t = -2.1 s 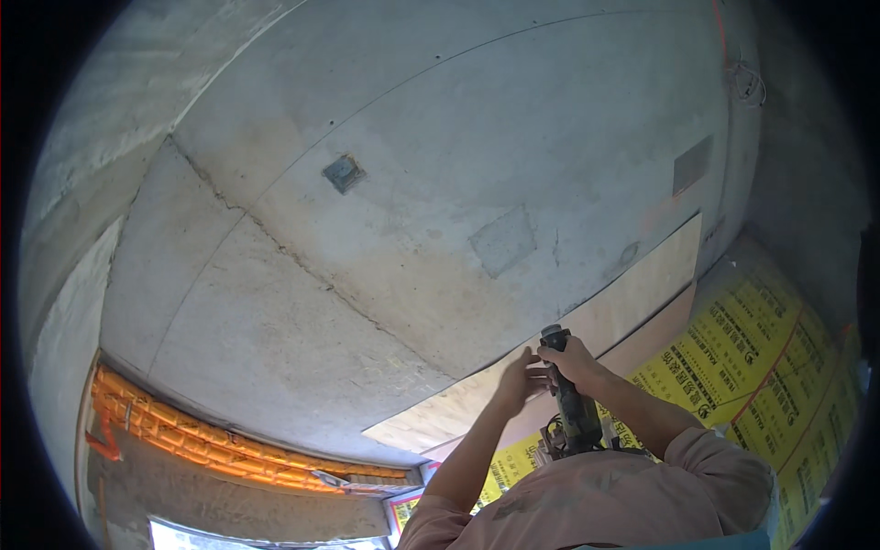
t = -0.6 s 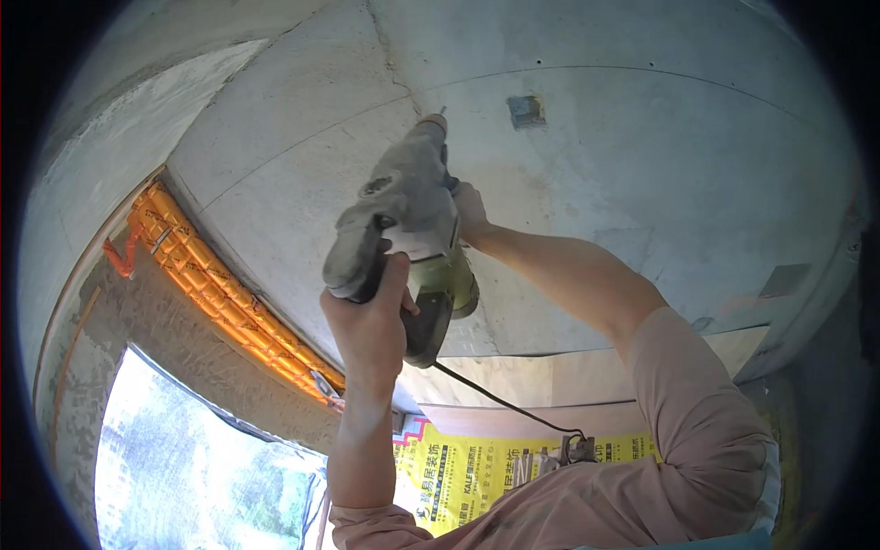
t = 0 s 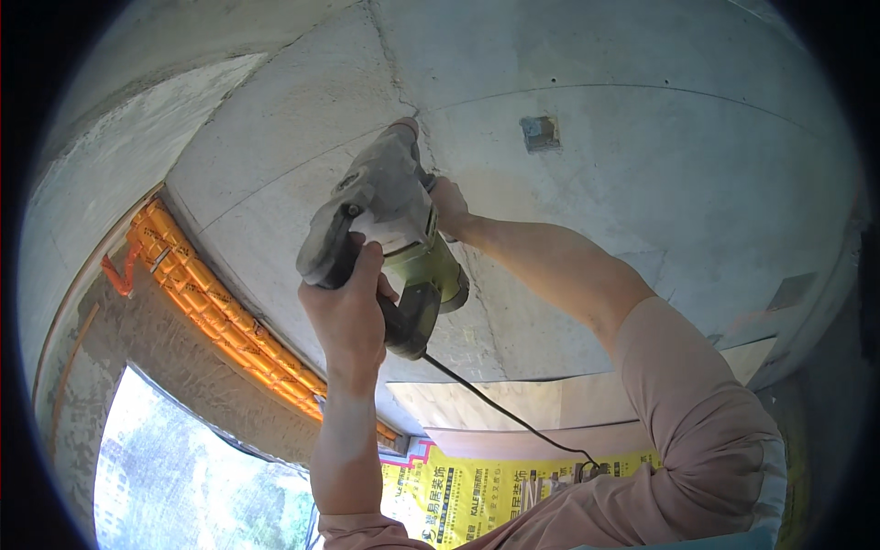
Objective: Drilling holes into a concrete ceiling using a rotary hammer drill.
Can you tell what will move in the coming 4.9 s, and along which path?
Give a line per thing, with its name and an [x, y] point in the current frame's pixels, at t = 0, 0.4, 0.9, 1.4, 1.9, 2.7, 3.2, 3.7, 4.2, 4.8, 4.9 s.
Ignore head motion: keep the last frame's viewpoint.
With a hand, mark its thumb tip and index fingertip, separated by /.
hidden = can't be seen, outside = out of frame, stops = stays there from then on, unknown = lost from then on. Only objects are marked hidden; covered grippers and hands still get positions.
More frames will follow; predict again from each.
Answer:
green and grey rotary hammer drill: [392, 227] [390, 222] [389, 212] [388, 212] [392, 210] [395, 217] [384, 208] [381, 196] stops
left hand: [373, 247]/[367, 242] [368, 231]/[367, 233] [363, 213]/[362, 219] [357, 207]/[356, 213] [363, 205]/[364, 210] [364, 213]/[363, 218] [362, 186]/[361, 192] [347, 169]/[347, 174] [345, 181]/[343, 182] [355, 180]/[354, 181] [355, 180]/[354, 180]
right hand: [419, 203]/[425, 198] [418, 194]/[431, 192] [418, 182]/[434, 181] [417, 185]/[431, 182] [418, 184]/[432, 179] [424, 184]/[432, 181] [415, 179]/[428, 177] stops

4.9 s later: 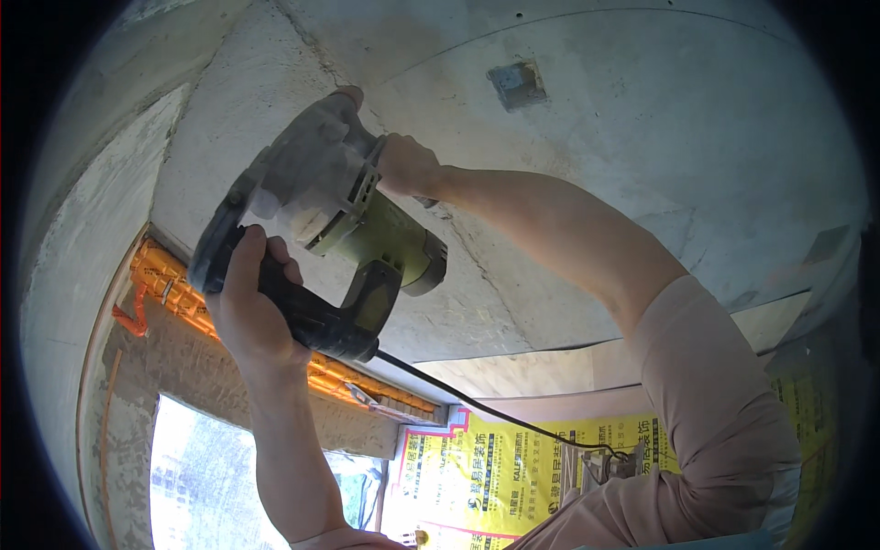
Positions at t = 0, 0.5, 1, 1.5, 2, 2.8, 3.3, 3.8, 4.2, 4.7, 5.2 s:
left hand: [255, 232]/[258, 229] [250, 233]/[254, 232] [251, 231]/[254, 229] [249, 231]/[254, 229] [246, 235]/[252, 235] [238, 233]/[242, 234] [234, 228]/[239, 227] [247, 232]/[246, 231] [243, 230]/[247, 229] [239, 226]/[243, 227] [250, 234]/[252, 233]
right hand: [368, 171]/[386, 168] [368, 169]/[383, 167] [368, 169]/[381, 169] [371, 168]/[388, 165] [378, 162]/[390, 157] [375, 158]/[404, 159] [383, 150]/[398, 151] [369, 169]/[385, 160] [373, 158]/[390, 151] [375, 159]/[396, 150] [374, 167]/[388, 162]

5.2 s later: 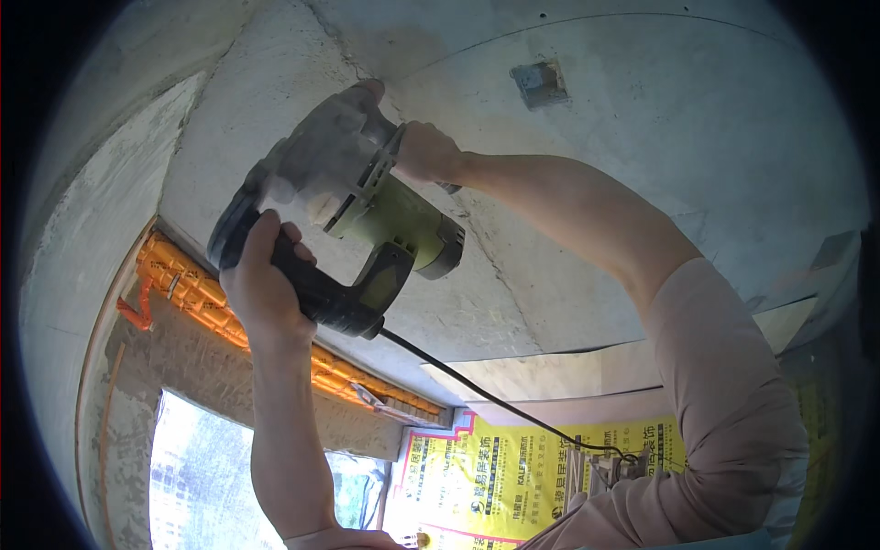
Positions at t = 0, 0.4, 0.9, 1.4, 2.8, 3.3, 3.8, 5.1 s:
green and grey rotary hammer drill: [340, 202] [342, 205] [349, 193] [382, 301] [621, 444] [615, 439] [622, 439] [667, 462]
left hand: [271, 217]/[273, 217] [275, 215]/[274, 215] [270, 207]/[273, 210] [320, 365]/[329, 354] [618, 474]/[616, 475] [613, 473]/[612, 461] [620, 477]/[616, 477] [649, 471]/[649, 464]
right hand: [394, 160]/[408, 156] [387, 160]/[406, 156] [391, 148]/[416, 144] [415, 244]/[423, 228] [622, 426]/[626, 420] [619, 425]/[619, 421] [623, 429]/[622, 427] [683, 533]/[685, 541]

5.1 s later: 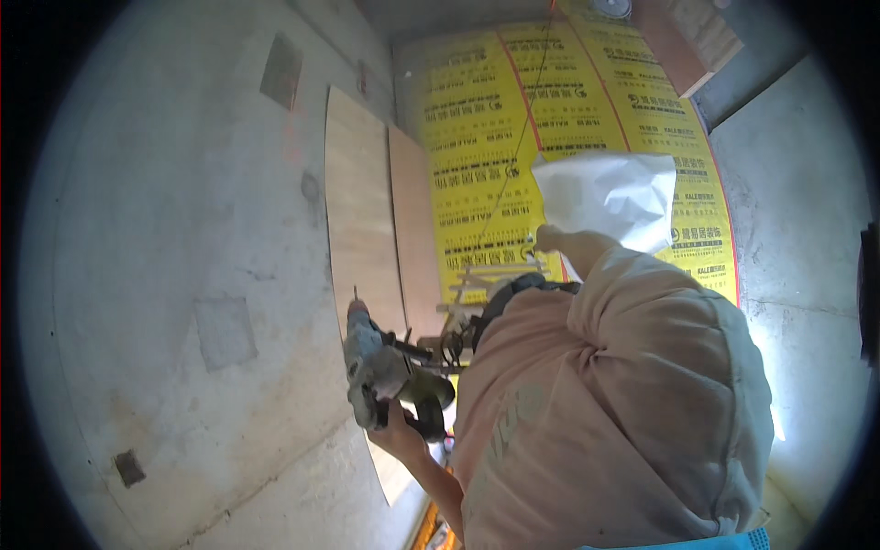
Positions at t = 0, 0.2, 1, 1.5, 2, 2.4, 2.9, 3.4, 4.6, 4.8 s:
right hand: [530, 251]/[541, 243] [540, 250]/[551, 247] [522, 254]/[530, 250] [565, 287]/[573, 282] [566, 284]/[576, 280] [541, 256]/[551, 259] [533, 252]/[541, 254] [540, 250]/[549, 251] [438, 286]/[443, 284] [425, 325]/[432, 325]

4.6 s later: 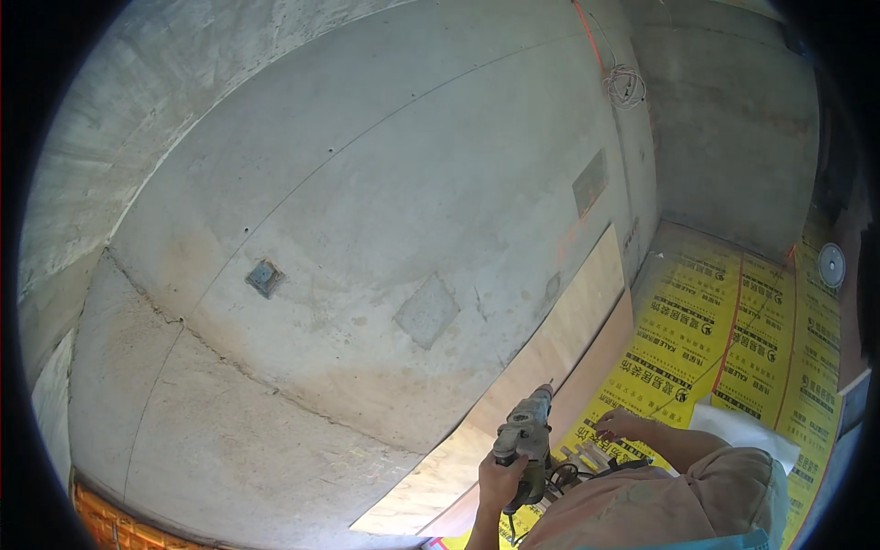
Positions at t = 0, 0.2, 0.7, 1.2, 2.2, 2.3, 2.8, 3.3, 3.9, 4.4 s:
green and grey rotary hammer drill: [531, 437] [530, 437] [529, 437] [533, 430] [430, 512] [457, 493] [514, 330] [546, 210] [572, 63] [498, 17]
left hand: [525, 458]/[519, 460] [526, 457]/[519, 458] [524, 449]/[513, 441] [538, 454]/[522, 435] [471, 498]/[465, 495] [475, 489]/[468, 486] [476, 343]/[449, 332] [465, 238]/[461, 236] [514, 92]/[505, 96] [456, 46]/[444, 52]
right hand: [596, 425]/[597, 427] [574, 439]/[574, 444] [522, 462]/[519, 462] [502, 443]/[506, 433] [474, 504]/[457, 502] [514, 473]/[495, 471] [598, 277]/[580, 265] [634, 133]/[607, 131] [622, 23]/[614, 30] outside

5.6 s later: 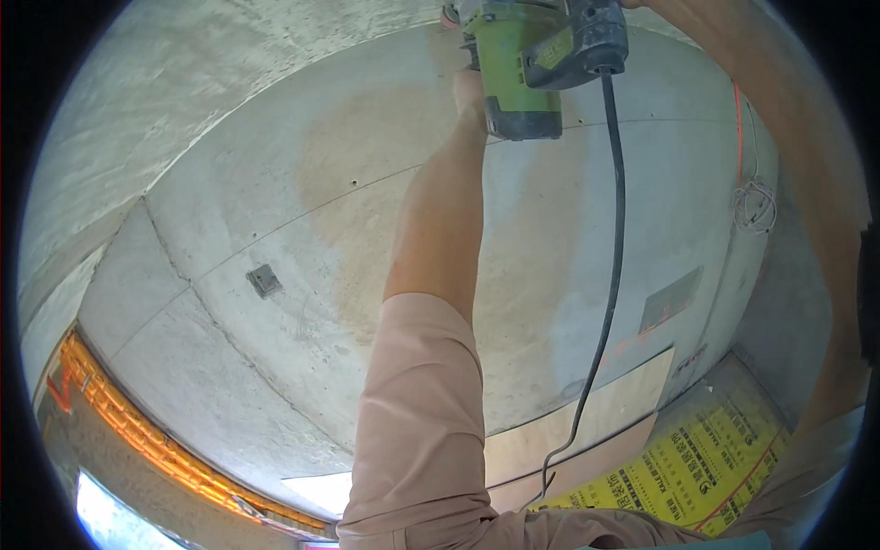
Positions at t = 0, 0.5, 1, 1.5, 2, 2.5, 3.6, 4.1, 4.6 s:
green and grey rotary hammer drill: [529, 34] [527, 21] [543, 20] [535, 25] [539, 31] [538, 28] [539, 31] stops
left hand: [488, 72]/[489, 71] [498, 65]/[489, 68] [508, 69]/[489, 67] [509, 73]/[493, 68] stops

